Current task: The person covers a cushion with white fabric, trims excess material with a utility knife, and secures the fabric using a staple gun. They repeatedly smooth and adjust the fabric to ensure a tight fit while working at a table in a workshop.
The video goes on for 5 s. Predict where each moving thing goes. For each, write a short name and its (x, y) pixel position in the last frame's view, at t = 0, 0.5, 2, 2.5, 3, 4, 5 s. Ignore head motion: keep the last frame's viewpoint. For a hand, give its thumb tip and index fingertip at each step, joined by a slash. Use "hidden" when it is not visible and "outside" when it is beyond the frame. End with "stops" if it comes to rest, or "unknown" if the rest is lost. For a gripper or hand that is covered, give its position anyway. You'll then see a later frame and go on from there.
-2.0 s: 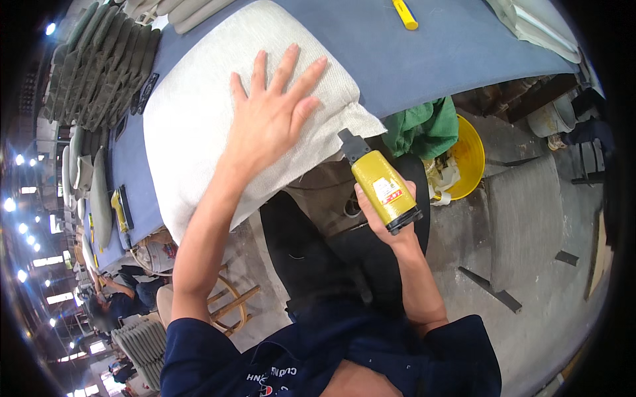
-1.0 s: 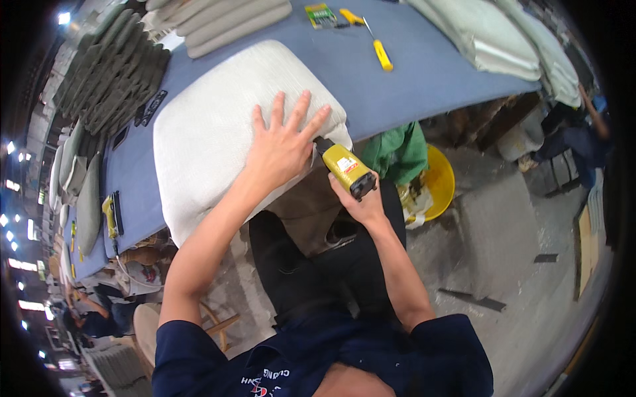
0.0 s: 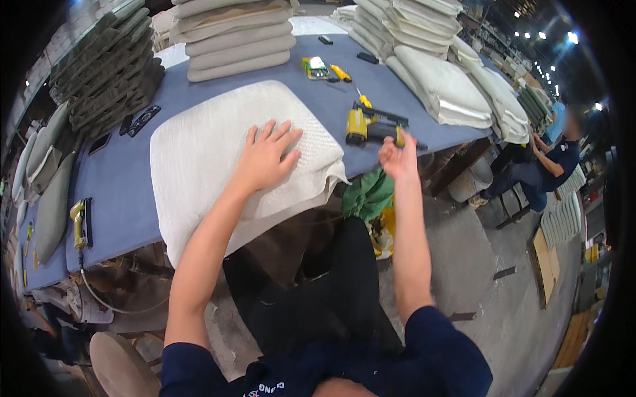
yellow and black pneumatic staple gun: (378, 129) (363, 88) (364, 204) (357, 194) (364, 195) (337, 198) (342, 212)
cushion covered in white fabric: (241, 159) (241, 159) (252, 171) (245, 173) (243, 166) (238, 166) (245, 172)
left hand: (297, 152)/(299, 130) (307, 129)/(309, 113) (317, 180)/(328, 149) (311, 179)/(330, 150) (290, 139)/(298, 115) (299, 183)/(305, 162) (295, 186)/(308, 158)
right hand: (404, 127)/(396, 142) (371, 80)/(373, 92) (338, 209)/(338, 187) (332, 206)/(332, 189) (336, 213)/(335, 188) (316, 213)/(315, 194) (315, 223)/(315, 198)

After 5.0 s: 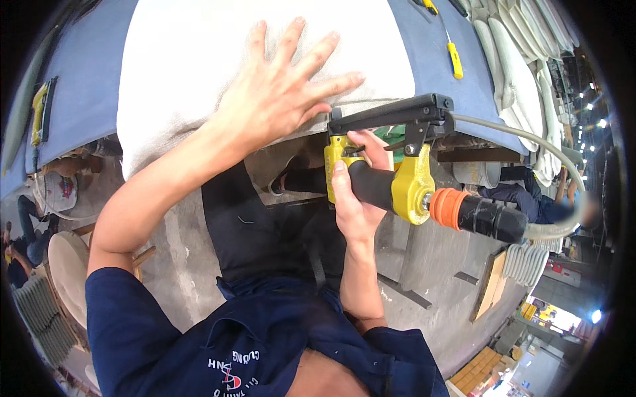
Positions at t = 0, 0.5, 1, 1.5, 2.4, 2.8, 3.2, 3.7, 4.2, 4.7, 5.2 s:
yellow and black pneumatic staple gun: (380, 171) (375, 164) (380, 167) (369, 174) (363, 158) (366, 183) (340, 164) (312, 158) (341, 183) (305, 166) (355, 161)
cushion covered in white fabric: (260, 60) (256, 68) (259, 62) (252, 72) (241, 70) (253, 75) (241, 90) (234, 91) (243, 76) (228, 93) (245, 74)
left hand: (324, 102)/(361, 74) (317, 100)/(364, 71) (307, 53)/(325, 14) (304, 104)/(337, 65) (278, 86)/(315, 37) (282, 82)/(306, 44) (268, 109)/(312, 73) (255, 91)/(298, 55) (259, 57)/(274, 18) (240, 101)/(281, 70) (242, 109)/(266, 55)
right hand: (335, 167)/(351, 134) (324, 163)/(336, 136) (326, 174)/(344, 139) (318, 173)/(334, 139) (303, 165)/(322, 128) (310, 176)/(332, 142) (284, 163)/(297, 133) (259, 164)/(271, 136) (282, 187)/(296, 151) (257, 170)/(266, 137) (299, 170)/(322, 125)

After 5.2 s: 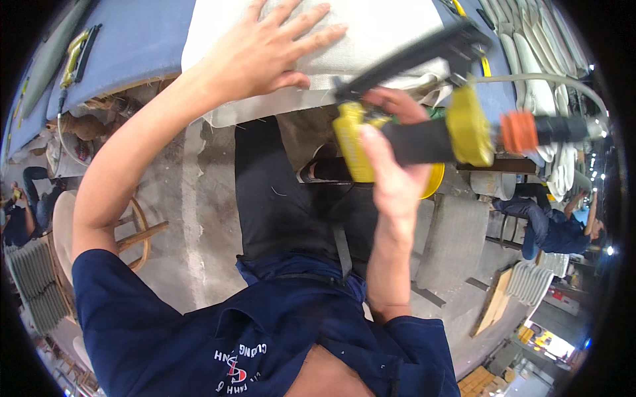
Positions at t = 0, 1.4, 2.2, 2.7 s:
yellow and black pneumatic staple gun: (417, 124) (485, 80) stops
cushion covered in white fabric: (313, 40) (317, 15) (273, 2) (239, 16)
left hand: (304, 72)/(336, 27) (308, 160)/(286, 135) (231, 106)/(221, 86) (244, 114)/(234, 99)
right hand: (365, 127)/(389, 90) (434, 78)/(444, 54) (279, 101)/(257, 37) (260, 101)/(253, 52)

